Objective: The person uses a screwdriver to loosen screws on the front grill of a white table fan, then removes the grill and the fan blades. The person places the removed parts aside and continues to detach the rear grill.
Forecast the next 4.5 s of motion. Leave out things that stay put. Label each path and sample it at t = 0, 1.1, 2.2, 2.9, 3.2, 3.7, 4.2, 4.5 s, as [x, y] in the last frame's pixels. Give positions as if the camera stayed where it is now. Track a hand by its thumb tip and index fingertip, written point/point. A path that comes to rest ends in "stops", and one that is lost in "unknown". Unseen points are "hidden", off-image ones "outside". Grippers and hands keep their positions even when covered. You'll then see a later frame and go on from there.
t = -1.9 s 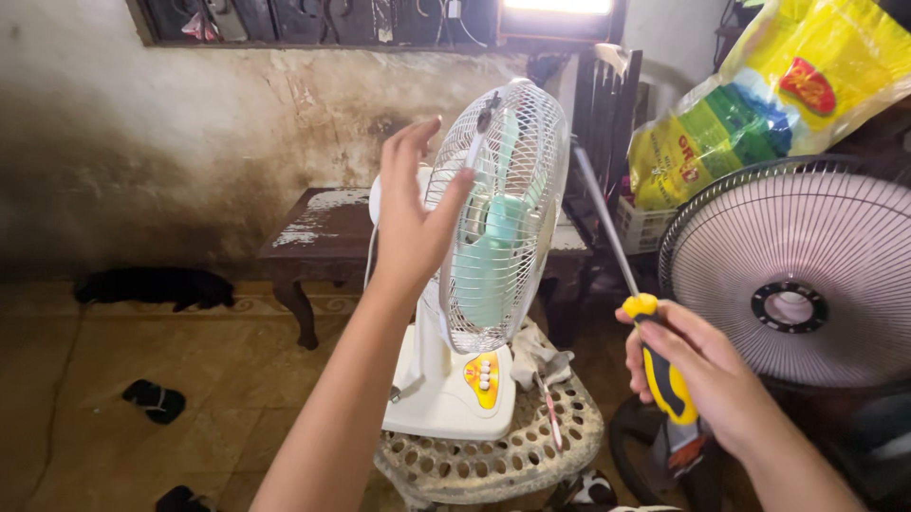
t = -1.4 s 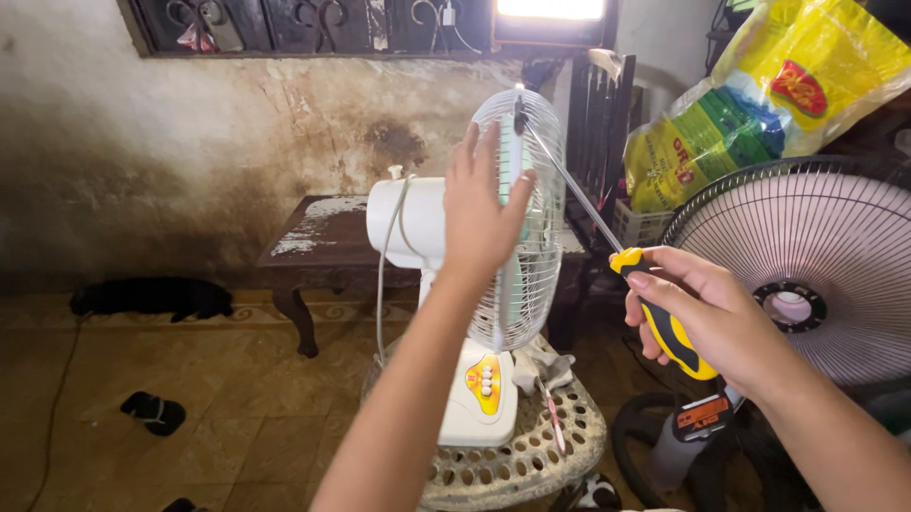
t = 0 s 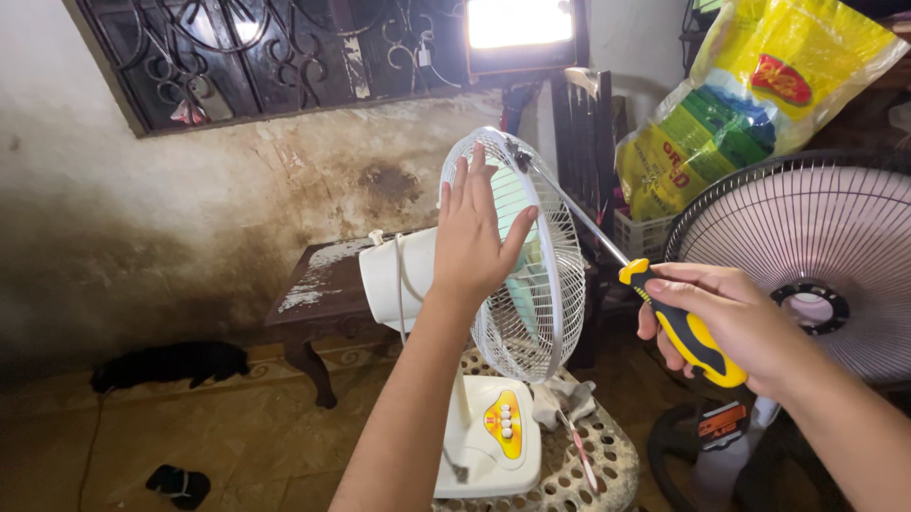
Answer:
yellow and black screwdriver: [638, 274] [620, 276] [627, 272] [639, 258] [626, 277] [575, 294] [625, 262] [642, 256]
left hand: [534, 209]/[480, 154] [519, 212]/[482, 164] [526, 209]/[493, 172] [524, 214]/[488, 171] [525, 209]/[493, 170] [525, 216]/[490, 169] [537, 208]/[489, 172] [551, 210]/[483, 175]
right hand: [653, 281]/[637, 294] [642, 274]/[605, 290] [623, 274]/[623, 307] [658, 270]/[661, 246] [606, 302]/[620, 295] [591, 305]/[577, 244] [648, 268]/[626, 205] [636, 269]/[663, 222]

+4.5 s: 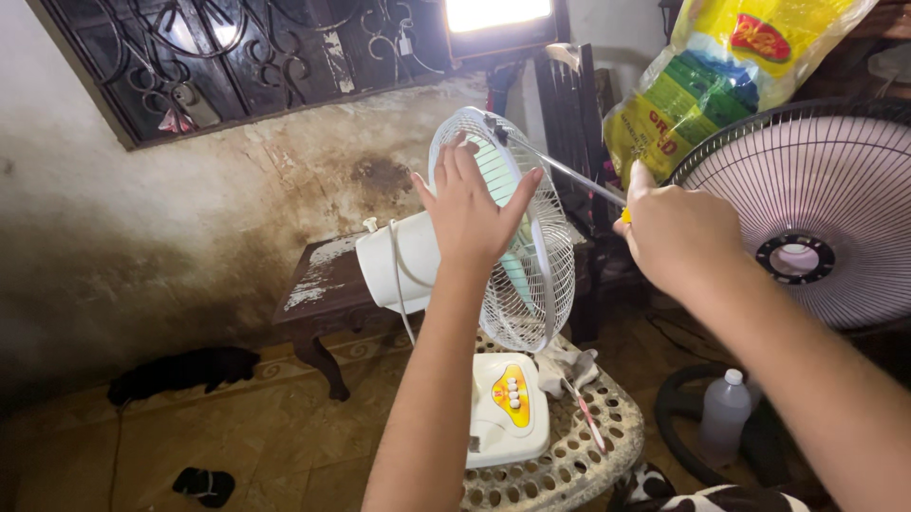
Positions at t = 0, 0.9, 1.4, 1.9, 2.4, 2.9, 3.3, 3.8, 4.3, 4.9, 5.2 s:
yellow and black screwdriver: [626, 213] [628, 192] [602, 224] [620, 185] [600, 239] [593, 214] [625, 188] [605, 218] [625, 189] [586, 223] [603, 218]
left hand: [534, 176]/[466, 147] [520, 165]/[471, 142] [520, 165]/[473, 143] [520, 167]/[471, 146] [518, 163]/[474, 143] [516, 168]/[470, 147] [512, 165]/[463, 143] [507, 174]/[464, 150] [501, 171]/[460, 152] [499, 170]/[463, 154] [494, 181]/[466, 150]
right hand: [622, 227]/[645, 178] [664, 204]/[647, 123] [612, 221]/[565, 217] [648, 198]/[624, 131] [584, 254]/[600, 277] [591, 236]/[604, 241] [647, 199]/[661, 165] [616, 224]/[601, 245] [663, 194]/[656, 169] [600, 227]/[571, 229] [602, 233]/[603, 183]

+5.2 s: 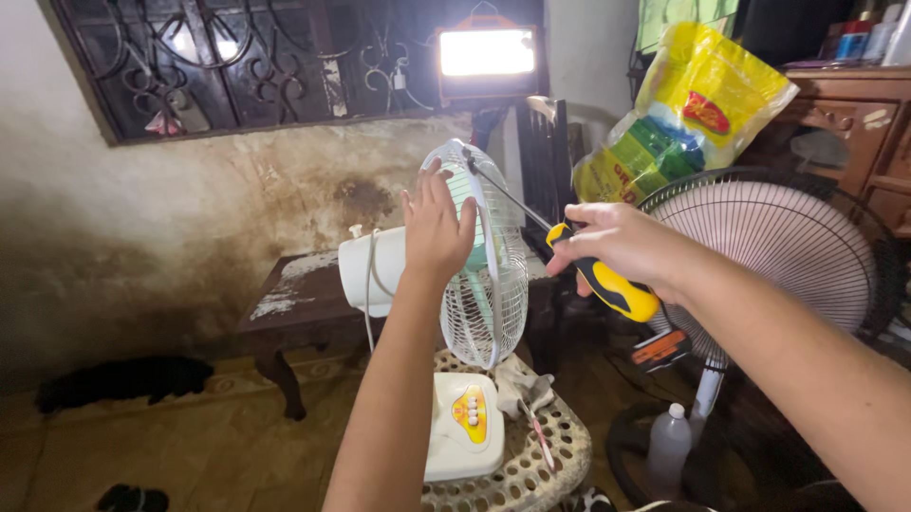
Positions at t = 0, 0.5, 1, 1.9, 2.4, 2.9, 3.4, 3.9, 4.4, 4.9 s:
yellow and black screwdriver: [561, 236] [557, 220] [570, 238] [562, 242] [560, 244] [562, 246] [559, 246] [562, 245] [552, 253] [550, 248]
left hand: [471, 201]/[448, 172] [486, 194]/[455, 170] [484, 195]/[455, 173] [493, 198]/[454, 168] [494, 198]/[465, 151] [501, 202]/[465, 154] stops
right hand: [559, 247]/[563, 208] [567, 241]/[581, 219] [557, 255]/[573, 242] [557, 252]/[555, 259] [556, 251]/[555, 260] [557, 253]/[555, 262] [554, 255]/[554, 260] [575, 243]/[552, 253] [565, 252]/[542, 261] [558, 246]/[542, 256]

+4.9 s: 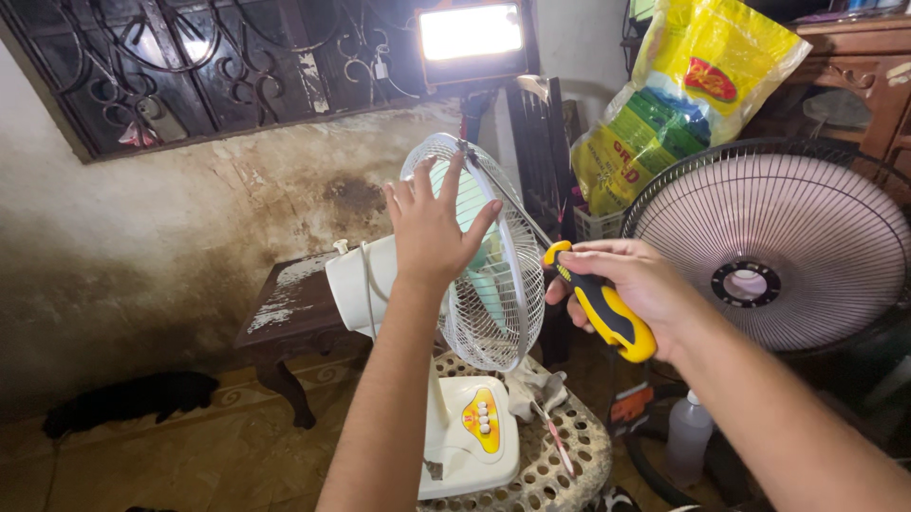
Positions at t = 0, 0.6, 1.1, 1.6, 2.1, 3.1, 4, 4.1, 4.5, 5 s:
yellow and black screwdriver: [559, 256] [595, 215] [583, 225] [573, 217] [574, 239] [575, 260] [558, 430] [553, 439] [547, 447] [527, 441]
left hand: [499, 205]/[455, 150] [498, 212]/[452, 164] [501, 216]/[453, 165] [502, 214]/[452, 163] [504, 215]/[454, 164] [508, 219]/[454, 165] [552, 429]/[531, 402] [535, 428]/[517, 405] [479, 413]/[488, 408] [430, 251]/[415, 226]
right hand: [569, 254]/[550, 265] [609, 213]/[605, 165] [585, 218]/[592, 251] [611, 228]/[597, 190] [591, 234]/[600, 266] [591, 275]/[601, 235] [545, 443]/[565, 438] [541, 452]/[563, 450] [535, 465]/[556, 457] [548, 213]/[542, 213]

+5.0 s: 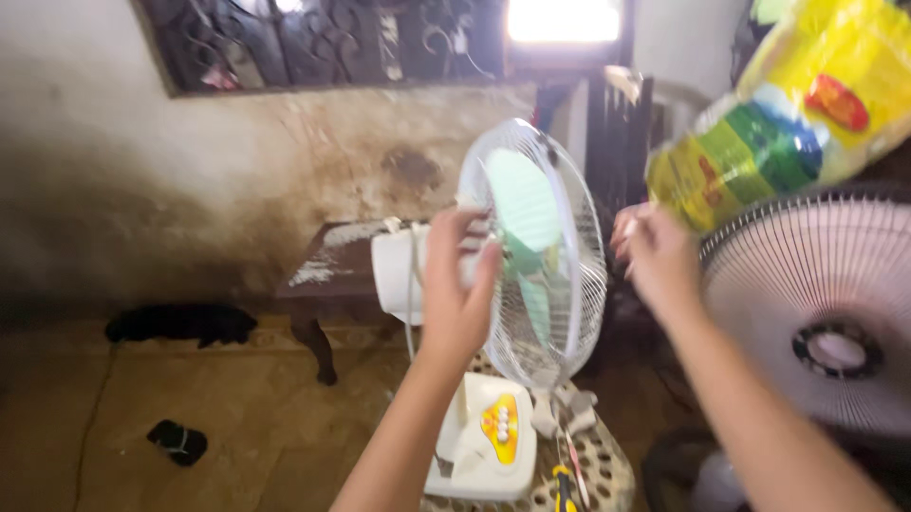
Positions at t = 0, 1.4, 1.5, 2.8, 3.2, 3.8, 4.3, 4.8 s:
left hand: [493, 250]/[481, 219] [598, 273]/[548, 174] [584, 278]/[544, 178] [419, 254]/[375, 203] [470, 263]/[383, 207] stops
right hand: [629, 227]/[622, 226] [612, 209]/[571, 209] [612, 209]/[580, 217] [498, 149]/[498, 145] [496, 147]/[498, 142] [488, 151]/[497, 145] [507, 121]/[509, 135] [510, 120]/[523, 128]

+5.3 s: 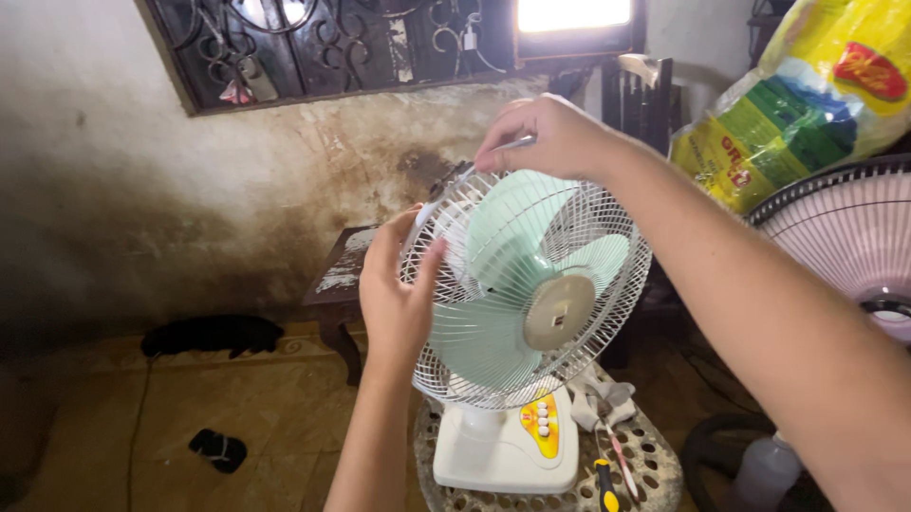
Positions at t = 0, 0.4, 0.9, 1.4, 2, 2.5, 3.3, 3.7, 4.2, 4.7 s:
yellow and black screwdriver: [601, 465] [601, 465] [601, 465] [601, 465] [601, 465] [601, 465] [588, 449] [591, 448] [482, 424] [315, 321]
white table fan with green blades: [520, 302] [511, 296] [512, 290] [516, 292] [518, 295] [519, 301] [509, 288] stops
left hand: [447, 244]/[418, 215] [415, 223]/[422, 214] [419, 237]/[421, 219] [402, 298]/[399, 288] [402, 296]/[407, 290] [428, 262]/[413, 240] [611, 405]/[603, 398] [604, 463]/[586, 467] [466, 477]/[461, 424] [291, 358]/[282, 330]
right hand: [485, 170]/[483, 161] [473, 153]/[489, 162] [477, 260]/[509, 201] [461, 359]/[478, 299] [447, 373]/[473, 299] [497, 317]/[521, 274] [578, 484]/[603, 449] [597, 475]/[600, 466] [623, 382]/[617, 368] [455, 171]/[445, 152]

